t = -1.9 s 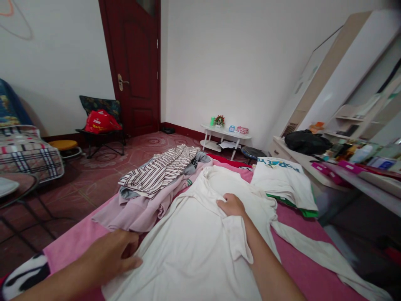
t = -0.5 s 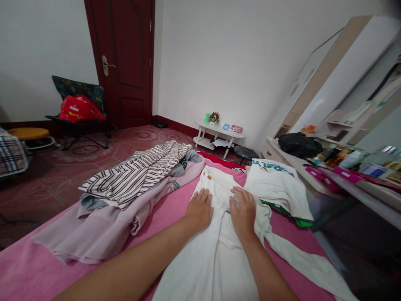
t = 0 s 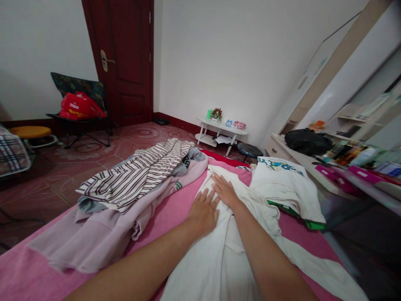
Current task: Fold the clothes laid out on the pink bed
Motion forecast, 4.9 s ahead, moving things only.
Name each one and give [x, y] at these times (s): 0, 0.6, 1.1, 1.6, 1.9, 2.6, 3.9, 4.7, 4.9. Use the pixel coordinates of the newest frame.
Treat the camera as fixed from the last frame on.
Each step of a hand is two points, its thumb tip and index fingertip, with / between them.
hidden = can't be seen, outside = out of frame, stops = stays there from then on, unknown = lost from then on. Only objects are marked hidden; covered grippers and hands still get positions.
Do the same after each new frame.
white long-sleeved shirt: [222, 238] [222, 256] [229, 256] [231, 263] [231, 262] [231, 257] [228, 242] [229, 249] [229, 252]
right hand: [214, 184]/[211, 176] [237, 246]/[230, 224] [395, 244]/outside [295, 283]/outside [273, 285]/[276, 280] [293, 254]/[284, 254] [215, 284]/[196, 256] outside outside

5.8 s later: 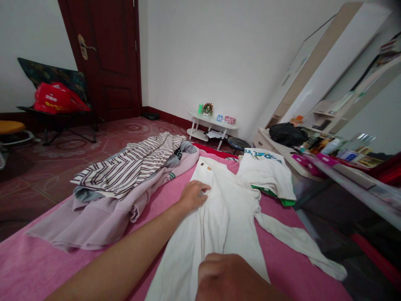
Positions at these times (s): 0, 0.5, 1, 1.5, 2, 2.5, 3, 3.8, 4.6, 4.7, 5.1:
white long-sleeved shirt: [216, 228] [210, 229] [213, 232] [214, 240] [216, 259] [226, 279] [219, 242] [220, 243] [210, 252] stops
left hand: [206, 197]/[210, 190] [205, 196]/[211, 189] [206, 196]/[210, 189] [205, 195]/[210, 189] [194, 218]/[210, 211] [210, 272]/[226, 267] [197, 272]/[198, 269] [206, 266]/[212, 268] [211, 229]/[201, 228] [209, 225]/[201, 222] [207, 238]/[204, 226]
right hand: outside [220, 237]/[228, 235] [233, 207]/[231, 207] [230, 247]/[229, 208] [301, 243]/[289, 234] outside [218, 296]/[201, 279] [219, 282]/[210, 286] [226, 237]/[227, 236] [225, 236]/[225, 233] [230, 240]/[232, 250]

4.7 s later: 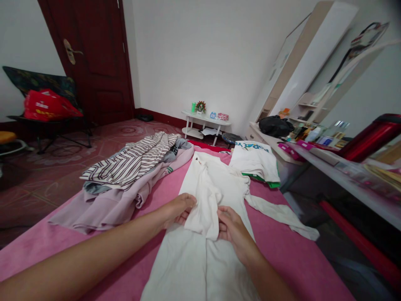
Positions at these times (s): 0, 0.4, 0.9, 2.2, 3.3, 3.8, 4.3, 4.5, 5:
white long-sleeved shirt: [205, 222] [206, 220] [205, 224] [217, 199] [213, 210] [208, 210] [206, 213] [200, 206] [198, 201]
left hand: [203, 202]/[197, 203] [200, 209]/[198, 203] [200, 223]/[203, 216] [212, 175]/[209, 165] [214, 189]/[216, 188] [208, 184]/[207, 168] [195, 164]/[200, 160] [189, 149]/[194, 146] [187, 170]/[186, 163]
right hand: [216, 209]/[217, 209] [219, 210]/[222, 219] [213, 214]/[215, 202] [198, 220]/[194, 202] [280, 180]/[284, 178] [238, 219]/[237, 204] unknown

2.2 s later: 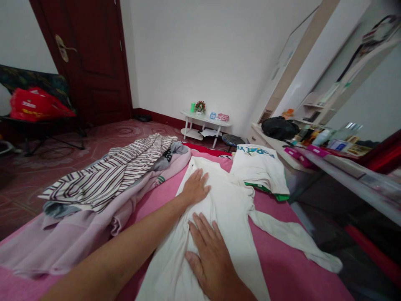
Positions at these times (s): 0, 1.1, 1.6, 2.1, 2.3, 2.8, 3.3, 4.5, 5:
white long-sleeved shirt: [216, 219] [211, 235] [205, 236] [203, 238] [193, 237] [194, 220] [193, 221] [193, 222] [197, 224]
left hand: [210, 186]/[208, 174] [212, 209]/[216, 207] [206, 200]/[205, 180] [191, 174]/[197, 170] [184, 157]/[190, 153] [181, 182]/[180, 172] [179, 177]/[174, 176] unknown
right hand: [191, 252]/[188, 225] [296, 200]/[300, 196] [243, 252]/[241, 229] unknown

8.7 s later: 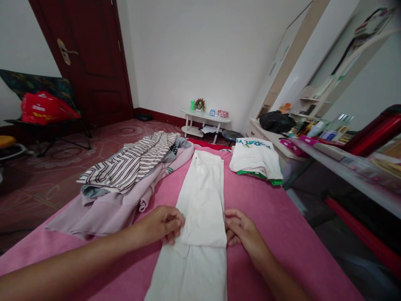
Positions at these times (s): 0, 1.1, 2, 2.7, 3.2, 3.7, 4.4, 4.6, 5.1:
white long-sleeved shirt: [200, 222] [209, 196] [206, 191] [206, 188] [224, 190] [244, 155] [272, 106] [268, 130] [260, 150]
left hand: [185, 220]/[184, 227] [200, 191]/[196, 192] [205, 215]/[211, 194] [169, 178]/[174, 176] [164, 176]/[170, 173] [187, 181]/[185, 175] [189, 174]/[187, 168] [190, 174]/[188, 169] [190, 177]/[191, 173]
right hand: [227, 220]/[224, 216] [222, 197]/[220, 198] [204, 202]/[206, 186] [207, 186]/[205, 183] [251, 178]/[248, 181] unknown

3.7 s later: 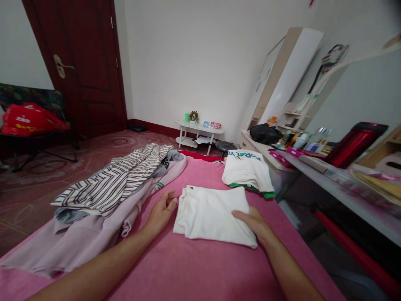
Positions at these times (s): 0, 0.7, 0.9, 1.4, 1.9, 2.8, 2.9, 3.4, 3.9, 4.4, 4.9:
white long-sleeved shirt: [235, 169] [258, 122] [257, 143] [250, 162] stops
left hand: [177, 198]/[176, 191] [179, 189]/[178, 183] [180, 189]/[179, 183] [181, 193]/[182, 188] [185, 209]/[190, 206] [174, 207]/[174, 191] [168, 205]/[164, 185] [184, 216]/[184, 203] [185, 218]/[189, 201] [146, 192]/[150, 185] [114, 180]/[113, 173]

